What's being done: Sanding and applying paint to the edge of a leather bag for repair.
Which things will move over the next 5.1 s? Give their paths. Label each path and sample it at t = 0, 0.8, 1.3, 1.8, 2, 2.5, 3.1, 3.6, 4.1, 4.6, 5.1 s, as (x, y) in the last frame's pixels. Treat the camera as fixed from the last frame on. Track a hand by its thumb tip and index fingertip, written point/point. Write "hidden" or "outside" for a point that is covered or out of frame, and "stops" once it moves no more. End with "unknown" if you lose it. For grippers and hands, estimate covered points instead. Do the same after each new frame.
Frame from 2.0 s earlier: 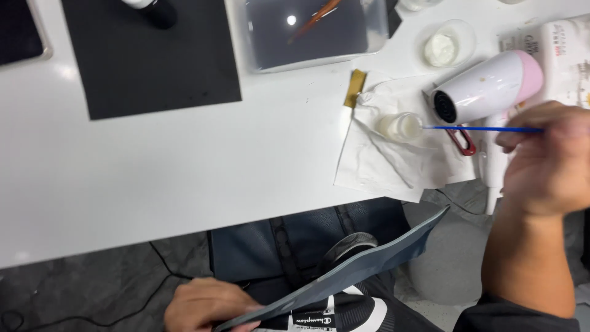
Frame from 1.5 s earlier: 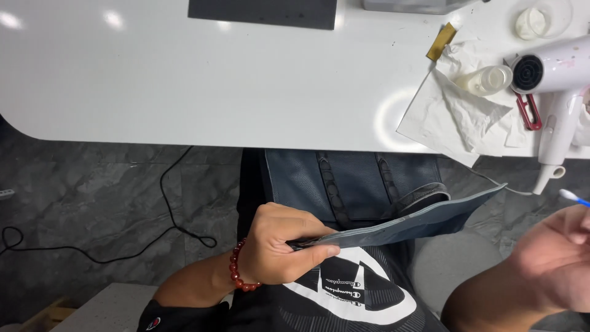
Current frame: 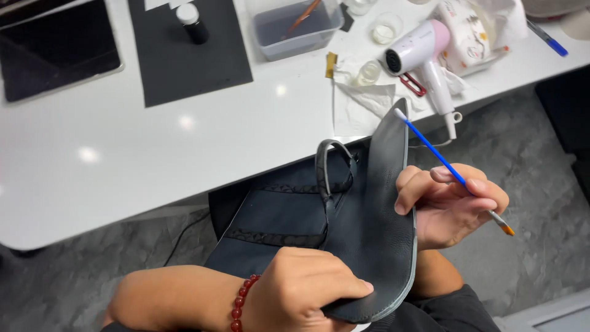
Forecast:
navy leather bag: (318, 214) (345, 195) (360, 195) (364, 193) (364, 194) (357, 189) (344, 194) (341, 195) (339, 195) (335, 195) (335, 195)
blue paintbrush with cotton-tipped end: (456, 174) (513, 195) (460, 149) (484, 148) (486, 149) (526, 292) (499, 306) (492, 304) (506, 319) stops
left hand: (363, 309)/(360, 284) (368, 260)/(365, 250) (372, 264)/(374, 249) (394, 260)/(389, 242) (386, 259)/(386, 243) (370, 252)/(376, 228) (373, 252)/(375, 225) (370, 252)/(374, 227) (366, 249)/(376, 226) (364, 253)/(375, 227) (364, 256)/(374, 229)
right hand: (491, 212)/(470, 184) (528, 234)/(519, 209) (492, 175)/(484, 153) (514, 168)/(485, 156) (520, 172)/(492, 157) (583, 325)/(540, 286) outside/(514, 300) (526, 326)/(515, 295) (502, 326)/(513, 314) (506, 325)/(518, 312) (514, 324)/(519, 313)

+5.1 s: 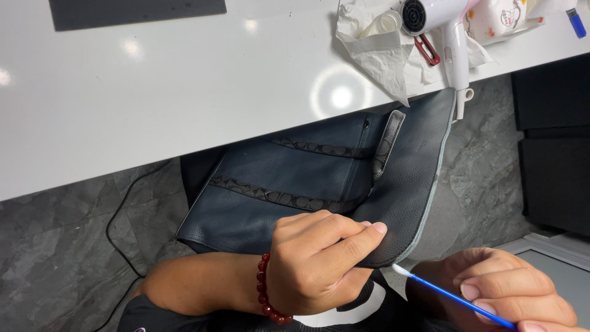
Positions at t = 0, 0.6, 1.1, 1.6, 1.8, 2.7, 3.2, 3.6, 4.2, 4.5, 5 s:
right hand: (508, 323)/(515, 311) (514, 327)/(520, 317) (500, 325)/(516, 319) (512, 331)/(518, 318) (512, 331)/(508, 315) (517, 331)/(514, 313) (518, 329)/(517, 312) outside/(516, 314) (514, 327)/(509, 310) (500, 320)/(505, 312) (504, 315)/(508, 307)

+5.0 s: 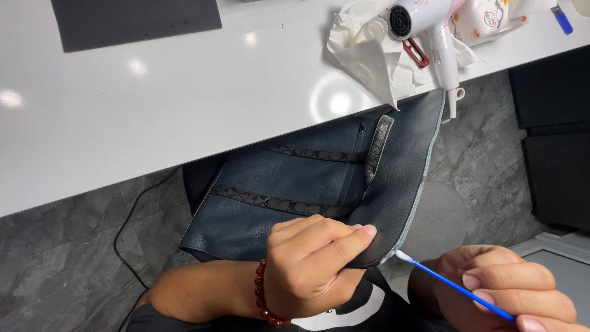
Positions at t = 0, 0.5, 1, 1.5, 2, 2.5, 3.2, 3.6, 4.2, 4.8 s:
right hand: (500, 308)/(504, 301) (499, 319)/(506, 304) (502, 317)/(505, 305) (511, 329)/(508, 312) (501, 331)/(503, 315) (504, 329)/(506, 313) (503, 322)/(507, 309) (502, 323)/(504, 309) (508, 318)/(509, 302) (516, 327)/(507, 301)

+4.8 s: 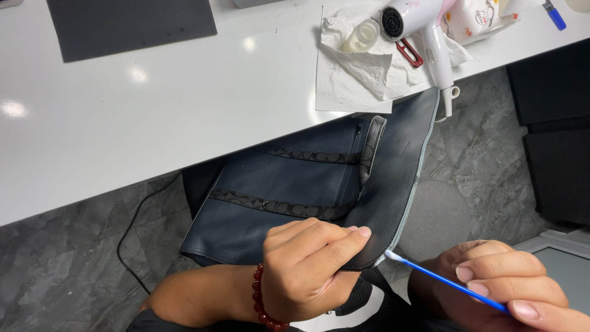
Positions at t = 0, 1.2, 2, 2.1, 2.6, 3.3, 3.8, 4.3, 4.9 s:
navy leather bag: (322, 184) (322, 185) (339, 179) (340, 177) (337, 167) (330, 170) (329, 172) (334, 172) (333, 170)
blue paintbrush with cotton-tipped end: (490, 302) (489, 294) (542, 150) (542, 93) outside outside (557, 152) (506, 240) (500, 239)
left hand: (349, 255)/(364, 230) (353, 256)/(363, 230) (371, 227)/(357, 225) (372, 224)/(357, 223) (375, 228)/(367, 221) (371, 228)/(363, 223) (367, 222)/(362, 213) (367, 240)/(368, 215) (368, 237)/(370, 215)
right hand: (515, 324)/(505, 298) outside/(506, 287) outside/(555, 165) outside/(559, 110) outside outside outside/(546, 141) (587, 253)/(535, 230) (573, 252)/(523, 229)

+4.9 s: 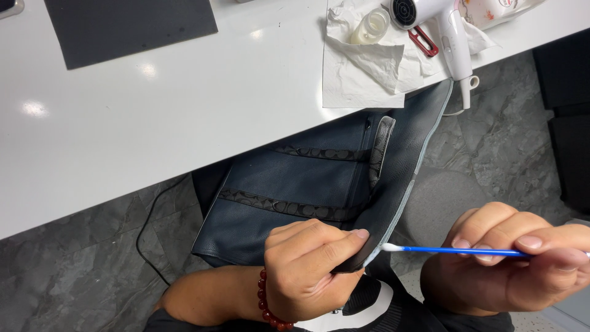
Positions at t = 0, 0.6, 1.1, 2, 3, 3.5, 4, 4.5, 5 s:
blue paintbrush with cotton-tipped end: (502, 253) (510, 267) (507, 281) (510, 294) (507, 301) (506, 301) (512, 315) (519, 316) (510, 319)
left hand: (363, 252)/(363, 232) (360, 257)/(364, 233) (359, 253)/(365, 233) (353, 257)/(364, 233) (357, 252)/(365, 233) (355, 252)/(365, 233) (356, 253)/(364, 234) (353, 257)/(365, 233) (349, 256)/(363, 234)
right hand: (581, 271)/(528, 244) outside/(543, 261) (577, 304)/(531, 275) (580, 324)/(540, 289) (557, 324)/(539, 294) (531, 319)/(527, 296) (521, 326)/(539, 313) outside/(547, 315) (528, 330)/(547, 318)

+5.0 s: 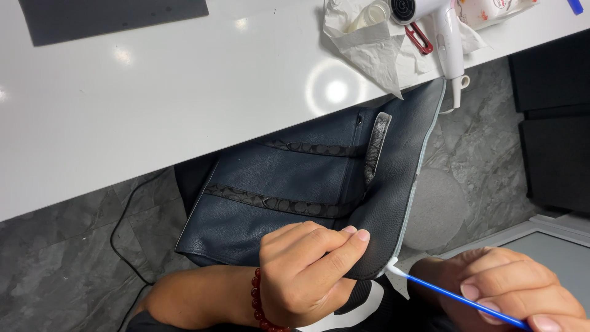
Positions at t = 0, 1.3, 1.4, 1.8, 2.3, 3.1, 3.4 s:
navy leather bag: (318, 182) (328, 180) (329, 179) stops
blue paintbrush with cotton-tipped end: (503, 316) (490, 306) (490, 298) (489, 294) (484, 301) (485, 295) (484, 294)
right hand: (520, 327)/(539, 315) outside/(517, 304) outside/(518, 299) outside/(521, 293) outside/(518, 295) outside/(514, 289) outside/(515, 287)

